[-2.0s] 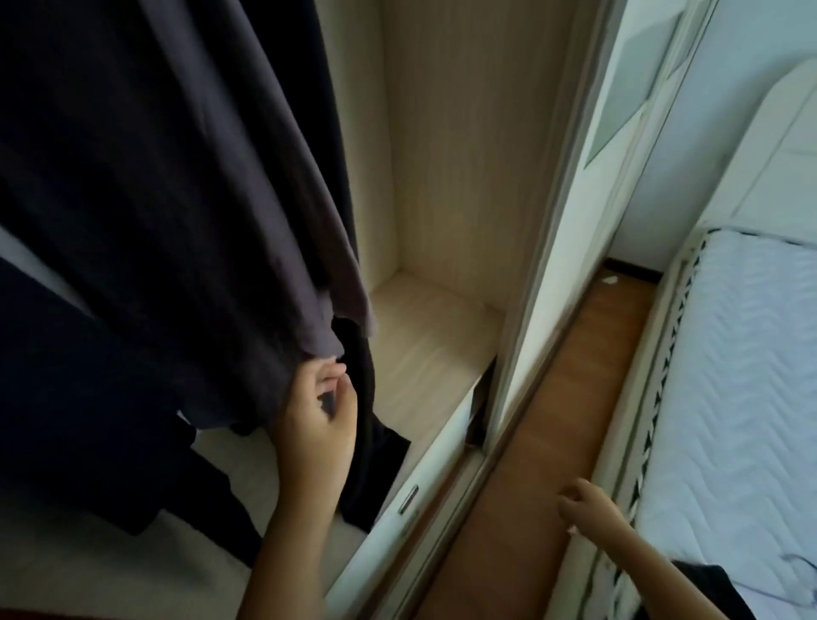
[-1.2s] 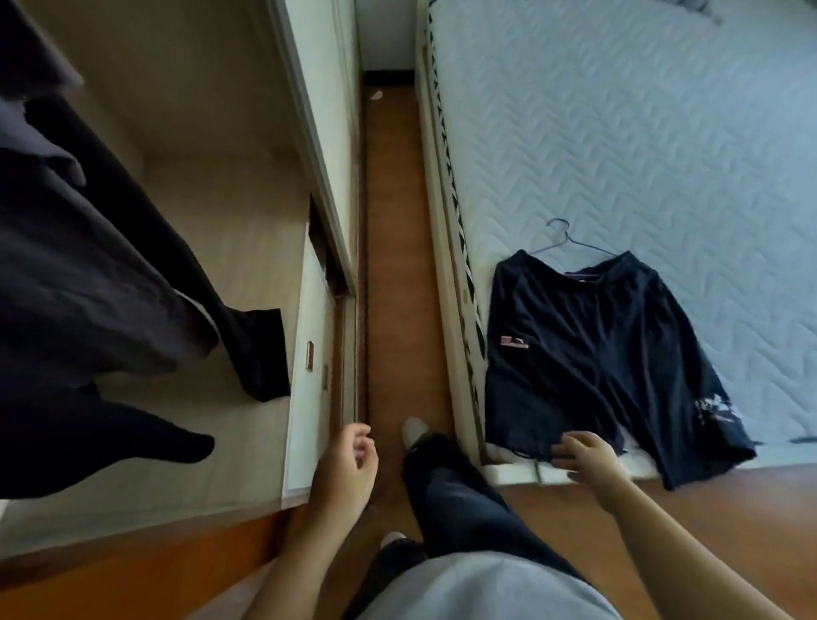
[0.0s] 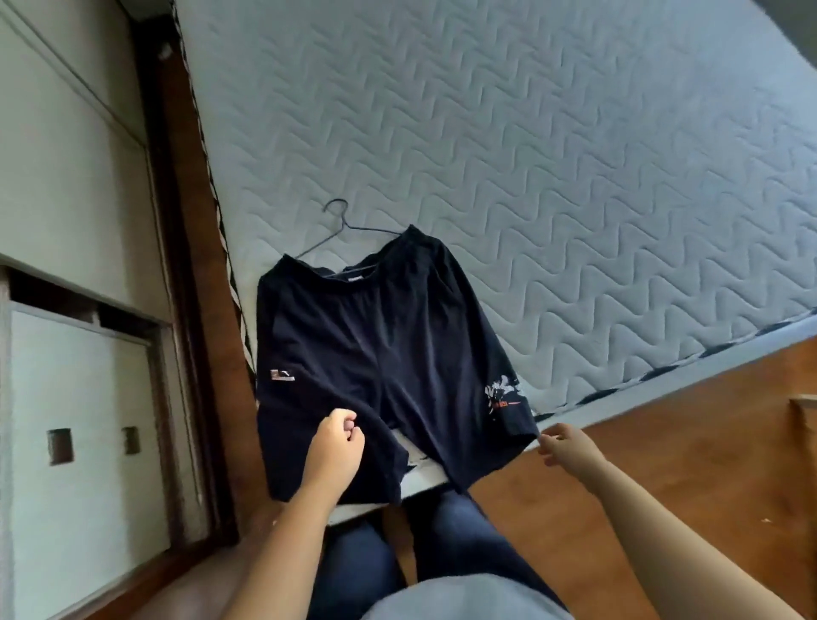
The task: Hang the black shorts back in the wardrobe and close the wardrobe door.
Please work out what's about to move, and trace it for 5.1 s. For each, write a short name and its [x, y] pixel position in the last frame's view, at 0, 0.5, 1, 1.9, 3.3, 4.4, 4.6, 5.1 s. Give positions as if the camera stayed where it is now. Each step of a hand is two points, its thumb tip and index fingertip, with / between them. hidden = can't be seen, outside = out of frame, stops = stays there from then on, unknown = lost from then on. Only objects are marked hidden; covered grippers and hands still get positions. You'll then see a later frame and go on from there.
black shorts on a purple hanger: [380, 355] [380, 355] [374, 347] [366, 349] [342, 507] outside outside outside
left hand: [352, 426]/[354, 414] [273, 333]/[271, 328] [271, 269]/[264, 266] [246, 278]/[243, 281] [69, 604]/[76, 593] outside outside outside
right hand: [539, 438]/[538, 443] [444, 294]/[449, 291] [414, 239]/[424, 232] [421, 249]/[429, 255] [378, 370]/[388, 371] [22, 271]/[32, 271] outside outside

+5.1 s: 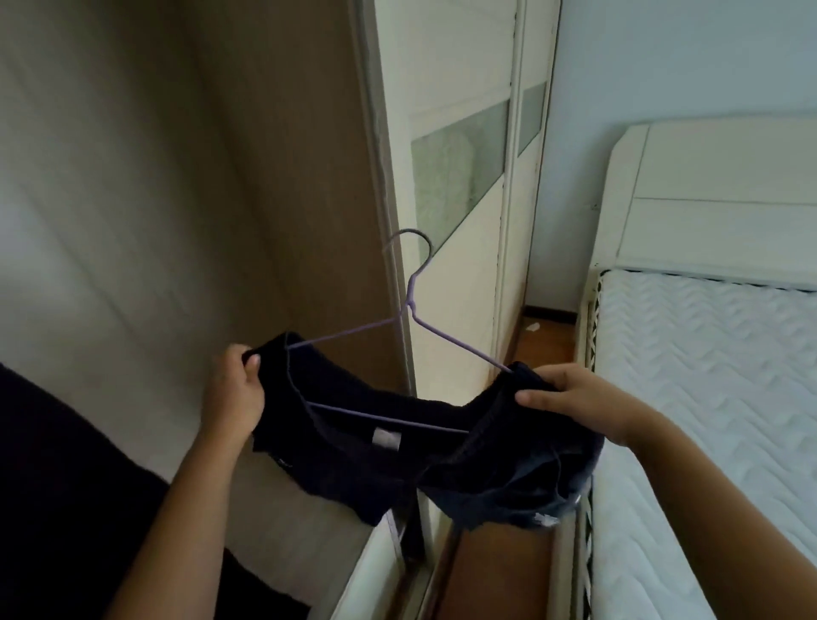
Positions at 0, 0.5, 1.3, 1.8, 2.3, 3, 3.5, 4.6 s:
black shorts on a purple hanger: [419, 470] [338, 391] [12, 164] outside outside [5, 228] [30, 212] [30, 212]
left hand: [251, 351]/[247, 350] [129, 269]/[123, 250] outside outside outside outside [112, 193]/outside [109, 362]/[92, 327]
right hand: [508, 394]/[506, 400] [307, 300]/[314, 309] outside outside outside outside [319, 100]/[342, 67] [315, 206]/[367, 205]

